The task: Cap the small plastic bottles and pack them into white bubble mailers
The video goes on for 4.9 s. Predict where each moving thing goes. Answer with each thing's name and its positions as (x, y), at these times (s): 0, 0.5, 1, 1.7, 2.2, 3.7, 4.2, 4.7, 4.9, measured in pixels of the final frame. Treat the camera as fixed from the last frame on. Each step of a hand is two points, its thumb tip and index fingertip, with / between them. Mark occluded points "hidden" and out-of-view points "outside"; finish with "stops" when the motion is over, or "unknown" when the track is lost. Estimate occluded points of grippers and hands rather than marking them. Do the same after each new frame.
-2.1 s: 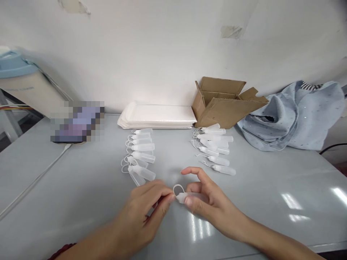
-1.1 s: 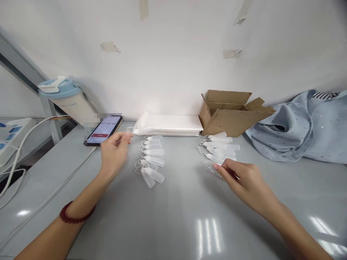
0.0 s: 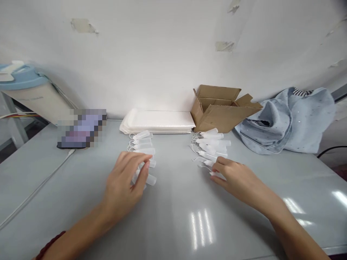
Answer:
small translucent plastic bottle: (217, 174) (193, 189) (190, 191) (190, 192) (188, 192) (190, 185) (186, 193) (175, 171) (144, 141)
left hand: (147, 164)/(153, 159) (171, 188)/(181, 177) (169, 184)/(174, 182) (168, 184)/(171, 185) (172, 189)/(175, 195) (166, 186)/(172, 184) (171, 196)/(174, 207) (156, 174)/(158, 179) (130, 144)/(131, 148)
right hand: (216, 174)/(216, 178) (192, 192)/(189, 191) (189, 195)/(184, 193) (191, 196)/(182, 194) (187, 195)/(179, 195) (190, 191)/(185, 185) (189, 195)/(183, 193) (190, 185)/(187, 169) (207, 162)/(205, 161)

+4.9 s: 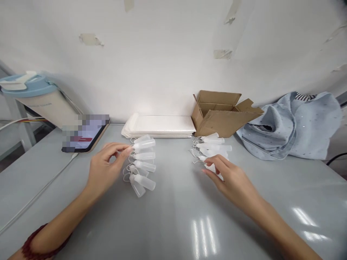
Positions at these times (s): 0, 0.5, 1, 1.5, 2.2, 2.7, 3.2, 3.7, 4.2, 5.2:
small translucent plastic bottle: (213, 168) (213, 168) (204, 181) (196, 192) (200, 193) (198, 198) (197, 199) (195, 203) (191, 205) (190, 204)
left hand: (130, 149)/(131, 152) (133, 156)/(137, 148) (161, 187)/(171, 184) (166, 191)/(173, 191) (166, 192)/(170, 201) (171, 197)/(178, 204) (170, 197)/(177, 206) (171, 204)/(179, 212) (170, 205)/(180, 213) (169, 202)/(177, 210)
right hand: (206, 168)/(205, 167) (214, 169)/(213, 167) (201, 182)/(201, 182) (193, 185)/(188, 195) (193, 190)/(189, 192) (189, 199)/(185, 201) (189, 198)/(184, 200) (189, 206)/(181, 202) (187, 210)/(178, 204) (187, 210)/(179, 203)

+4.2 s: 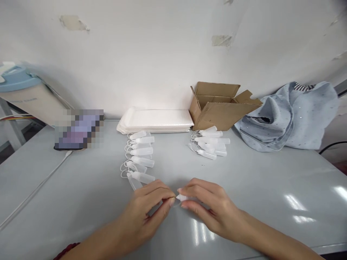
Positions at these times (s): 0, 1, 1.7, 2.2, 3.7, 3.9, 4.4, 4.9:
small translucent plastic bottle: (190, 199) (190, 197) (146, 144) stops
small translucent plastic bottle: hidden hidden hidden (210, 153) (188, 193) (188, 193) (189, 196) (196, 204)
left hand: (170, 198)/(180, 206) (168, 197)/(177, 203) (124, 145)/(120, 137) (134, 154)/(130, 143) (171, 185)/(172, 198) (171, 186)/(173, 199) (171, 188)/(175, 201) (176, 200)/(176, 216)
right hand: (187, 204)/(178, 198) (187, 203)/(178, 197) (203, 162)/(199, 153) (209, 159)/(202, 153) (182, 191)/(177, 193) (183, 190)/(181, 188) (183, 193)/(184, 188) (183, 198)/(198, 196)

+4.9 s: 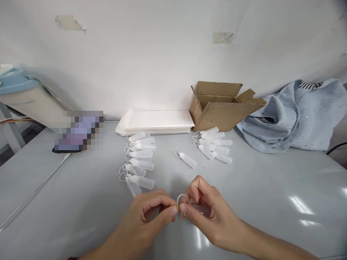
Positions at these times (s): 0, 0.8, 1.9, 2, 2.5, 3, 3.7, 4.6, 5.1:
small translucent plastic bottle: (197, 210) (193, 206) (145, 147) stops
small translucent plastic bottle: (188, 160) (188, 160) (193, 177) (190, 181) (188, 185) (187, 192) (186, 193) (183, 195) (181, 194)
left hand: (176, 205)/(176, 222) (169, 205)/(173, 215) (155, 182)/(164, 171) (156, 182)/(165, 176) (159, 186)/(165, 191) (163, 184)/(162, 197) (163, 184)/(160, 200) (159, 190)/(161, 201) (157, 190)/(160, 199)
right hand: (183, 204)/(199, 201) (189, 206)/(192, 200) (191, 178)/(191, 176) (188, 181)/(186, 178) (187, 185)/(183, 185) (186, 192)/(180, 192) (184, 196)/(180, 196) (181, 198)/(178, 198) (183, 196)/(178, 193)

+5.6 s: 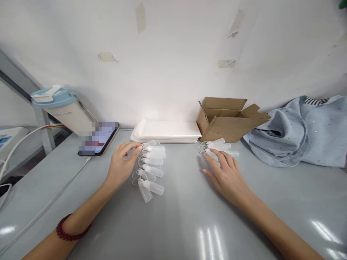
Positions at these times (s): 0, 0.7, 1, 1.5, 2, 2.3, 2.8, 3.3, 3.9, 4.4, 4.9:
small translucent plastic bottle: (211, 157) (211, 157) (211, 166) (214, 172) (198, 188) (193, 194) (192, 199) (192, 204) (194, 202) (194, 206) (192, 206)
left hand: (140, 147)/(142, 148) (140, 154)/(143, 151) (161, 188)/(171, 185) (159, 185)/(170, 182) (168, 191)/(177, 189) (171, 192)/(174, 199) (174, 190)/(175, 203) (175, 198)/(178, 210) (174, 198)/(177, 203) (176, 204)/(178, 216) (177, 202)/(181, 212)
right hand: (207, 168)/(205, 156) (212, 165)/(206, 162) (211, 167)/(206, 162) (210, 173)/(207, 166) (199, 196)/(192, 186) (196, 204)/(188, 192) (195, 210)/(186, 196) (197, 212)/(184, 198) (193, 210)/(184, 198) (193, 213)/(182, 201) (191, 213)/(180, 204)

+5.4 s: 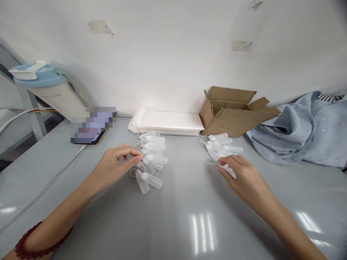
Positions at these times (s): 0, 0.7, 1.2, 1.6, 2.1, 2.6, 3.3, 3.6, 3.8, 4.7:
small translucent plastic bottle: (228, 168) (226, 169) (202, 192) (195, 197) (192, 199) (190, 202) (170, 172) (154, 172) (158, 171) (158, 171)
small translucent plastic bottle: (213, 152) (213, 152) (213, 152) (213, 152) (213, 152) (213, 152) (213, 152) (213, 152) (213, 152) (211, 172)
left hand: (143, 156)/(143, 161) (142, 158)/(144, 162) (162, 181)/(170, 173) (171, 189)/(177, 196) (172, 192)/(179, 200) (171, 196)/(181, 205) (150, 172)/(158, 174) (138, 167)/(145, 169) (137, 165)/(141, 167) (157, 179)/(167, 175)
right hand: (219, 165)/(218, 164) (229, 171)/(226, 174) (197, 195)/(192, 194) (194, 202)/(183, 196) (192, 203)/(181, 201) (191, 209)/(177, 205) (200, 181)/(196, 166) (209, 162)/(206, 154) (211, 160)/(208, 152) (206, 174)/(204, 171)

